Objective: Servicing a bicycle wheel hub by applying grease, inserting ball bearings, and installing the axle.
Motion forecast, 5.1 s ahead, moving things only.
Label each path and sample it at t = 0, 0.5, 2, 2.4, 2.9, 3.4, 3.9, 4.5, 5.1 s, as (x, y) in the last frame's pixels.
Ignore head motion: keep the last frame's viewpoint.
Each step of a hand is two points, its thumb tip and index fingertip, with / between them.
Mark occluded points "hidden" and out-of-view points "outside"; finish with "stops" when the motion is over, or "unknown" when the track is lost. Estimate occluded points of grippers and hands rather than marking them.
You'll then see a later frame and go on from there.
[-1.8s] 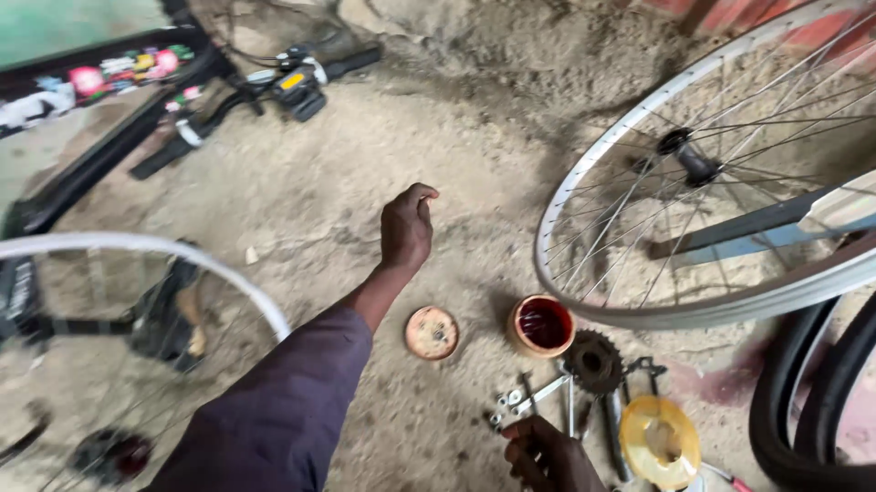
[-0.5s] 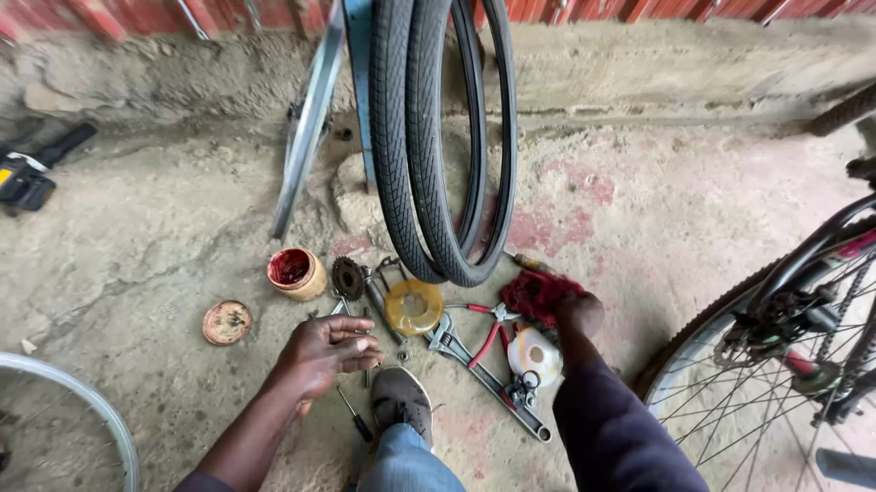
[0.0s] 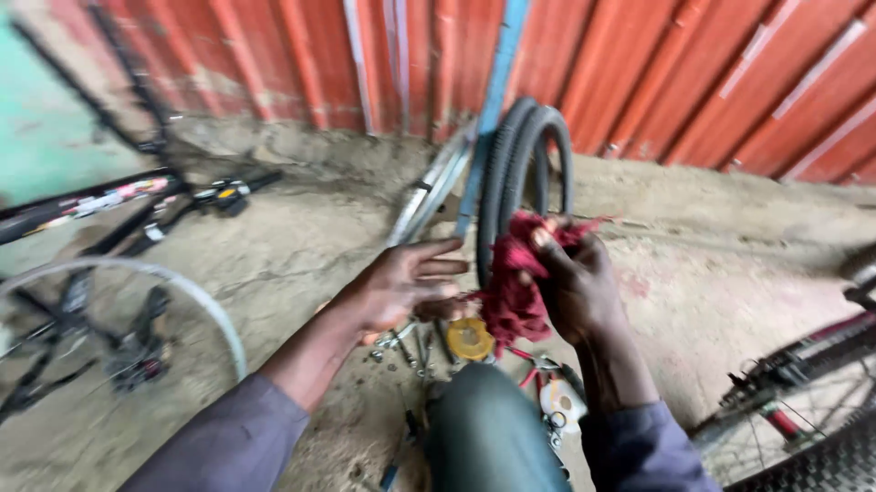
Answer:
red rag: (521, 277) (195, 372) (240, 320) (301, 306) (296, 300) (284, 327) (293, 318) (306, 305) (316, 302)
left hand: (454, 289)/(460, 247) (210, 321)/(204, 302) (156, 305)/(165, 267) (222, 321)/(231, 278) (159, 298)/(151, 268) (191, 315)/(180, 285) (182, 294)/(196, 275) (205, 281)/(204, 266) (233, 294)/(238, 291)
right hand: (538, 234)/(539, 234) (185, 340)/(158, 316) (182, 258)/(205, 240) (288, 285)/(300, 268) (302, 285)/(314, 266) (314, 293)/(328, 271) (314, 291)/(330, 268) (303, 278)/(322, 255) (240, 251)/(270, 224)

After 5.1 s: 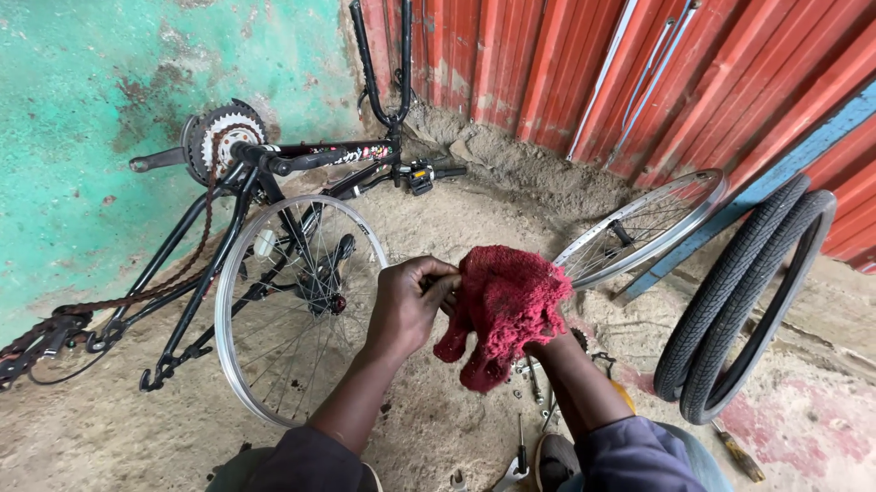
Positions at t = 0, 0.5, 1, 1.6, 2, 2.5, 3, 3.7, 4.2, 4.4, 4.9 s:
red rag: (504, 309) (569, 334) outside hidden hidden hidden hidden hidden hidden hidden hidden
silver bicycle wheel with white reflector: (305, 307) (305, 307) (305, 307) (305, 307) (303, 317) (348, 305) (411, 296) (423, 298) (330, 271) (328, 268) (317, 261)
left hand: (453, 281)/(457, 278) (556, 301)/(560, 308) (585, 344)/(586, 350) (428, 263)/(437, 285) (232, 286)/(178, 290) (351, 290)/(332, 276) (377, 296)/(376, 294) (424, 305)/(412, 312) (367, 256)/(395, 269) (371, 271)/(395, 272) (374, 272)/(403, 274)
right hand: (455, 241)/(483, 224) (563, 343)/(593, 334) (679, 452)/(684, 454) (435, 280)/(437, 268) (416, 292)/(414, 301) (396, 286)/(396, 293) (443, 229)/(428, 240) (428, 206)/(415, 223) (457, 248)/(453, 239) (446, 264)/(446, 249) (438, 272)/(438, 257)

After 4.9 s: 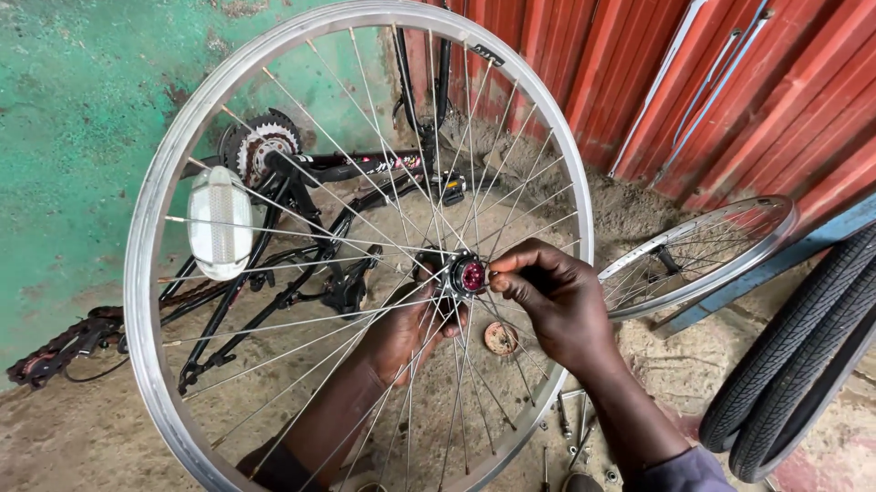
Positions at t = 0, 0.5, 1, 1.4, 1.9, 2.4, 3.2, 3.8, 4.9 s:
silver bicycle wheel with white reflector: (370, 260) (379, 264) (382, 270) (375, 269) (374, 279) (441, 292) (441, 293) (439, 293) (435, 299)
left hand: (428, 276)/(454, 281) (441, 279)/(459, 290) (437, 281)/(453, 295) (430, 272)/(447, 285) (420, 272)/(436, 285) (419, 282)/(379, 240) (442, 312)/(445, 257) (436, 307)/(441, 256) (415, 297)/(429, 251)
right hand: (494, 281)/(495, 266) (487, 288)/(486, 284) (490, 294)/(478, 291) (478, 320)/(484, 273) (466, 313)/(453, 273) (703, 226)/(670, 243) (459, 326)/(459, 287) (458, 323)/(461, 284) (444, 324)/(446, 274)

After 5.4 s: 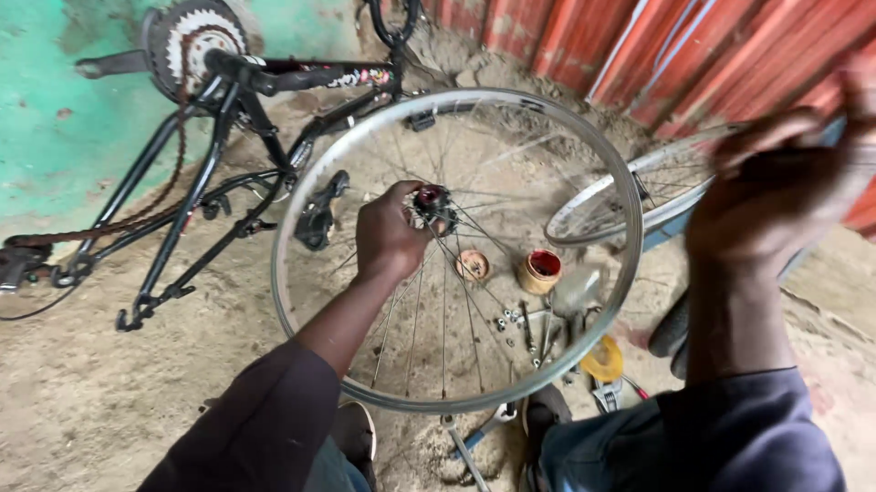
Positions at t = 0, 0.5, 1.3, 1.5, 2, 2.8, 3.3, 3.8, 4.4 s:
silver bicycle wheel with white reflector: (454, 247) (402, 206) (385, 220) (370, 211) (366, 214) (349, 206) (371, 199) (352, 202) (349, 211)
left hand: (440, 230)/(422, 193) (420, 210)/(419, 223) (417, 235)/(421, 237) (411, 231)/(415, 231) (408, 227)/(414, 227) (401, 212)/(402, 219) (416, 209)/(417, 219) (410, 212)/(406, 224) (407, 207)/(402, 219)
right hand: outside/(856, 55) (535, 250)/(565, 208) (507, 236)/(507, 221) (497, 230)/(458, 206) (473, 244)/(441, 216) (543, 291)/(552, 296) (529, 331)/(543, 327) (541, 336)/(551, 333) (559, 348)/(564, 345)

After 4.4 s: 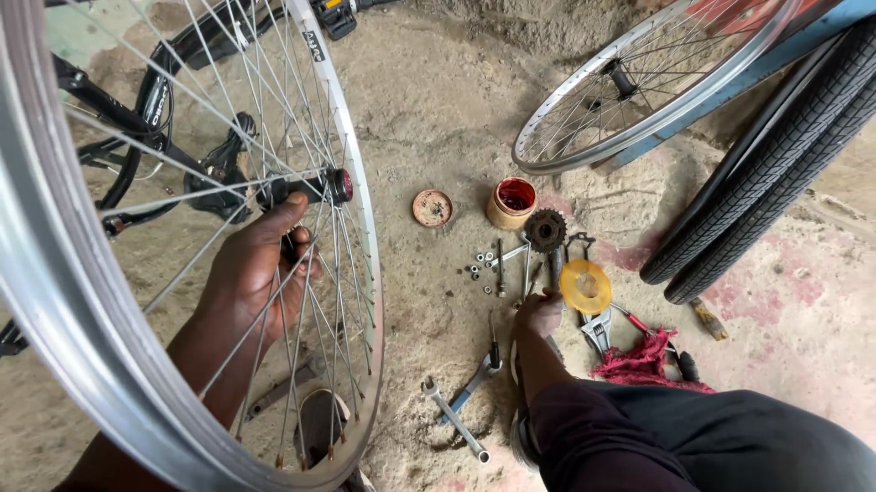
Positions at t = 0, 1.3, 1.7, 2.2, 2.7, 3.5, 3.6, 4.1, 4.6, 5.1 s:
silver bicycle wheel with white reflector: (199, 219) (221, 206) (256, 189) (212, 218) (192, 220) (226, 203) (226, 202) (203, 205) (203, 209) (280, 189)
long dark axle with cone and spacer: hidden hidden hidden (506, 168) (524, 164) (504, 155) (496, 158) (443, 170) (413, 171) (414, 167)
left hand: (299, 194)/(296, 212) (277, 211)/(276, 232) (286, 208)/(293, 206) (253, 206)/(264, 235) (268, 206)/(290, 218) (319, 197)/(344, 216) (320, 199)/(344, 217) (317, 205)/(337, 214) (315, 209)/(329, 225) (330, 209)/(330, 233)
right hand: (540, 298)/(545, 294) (532, 274)/(544, 283) (544, 282)/(559, 285) (538, 147)/(526, 159) (777, 147)/(691, 134) (796, 163)/(686, 144) (778, 162)/(670, 143) (541, 208)/(490, 183) (440, 234)/(442, 204) (463, 184)/(457, 243)

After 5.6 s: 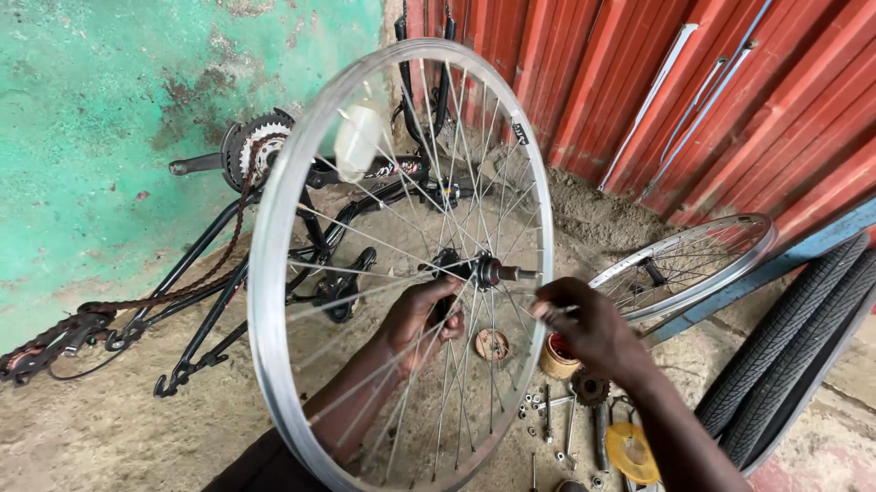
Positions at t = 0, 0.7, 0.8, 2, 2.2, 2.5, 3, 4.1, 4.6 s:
silver bicycle wheel with white reflector: (405, 273) (451, 277) (469, 280) (490, 346) (484, 346) (490, 335) (460, 303) (365, 306) (365, 314)
long dark axle with cone and spacer: (504, 273) (514, 256) (521, 247) hidden hidden hidden (495, 302) (473, 283) (466, 280)
left hand: (459, 273)/(455, 291) (451, 259)/(480, 288) (447, 262)/(474, 291) (460, 338)/(448, 280) (459, 324)/(441, 295) (459, 318)/(446, 290) (445, 296)/(430, 272) (424, 285)/(429, 282) (418, 284)/(426, 285)
right hand: (534, 312)/(537, 301) (510, 318)/(538, 308) (516, 314)/(545, 302) (486, 352)/(510, 332) (480, 350)/(503, 332) (477, 345)/(503, 324) (772, 233)/(786, 236) (485, 303)/(483, 269) (491, 313)/(479, 287)

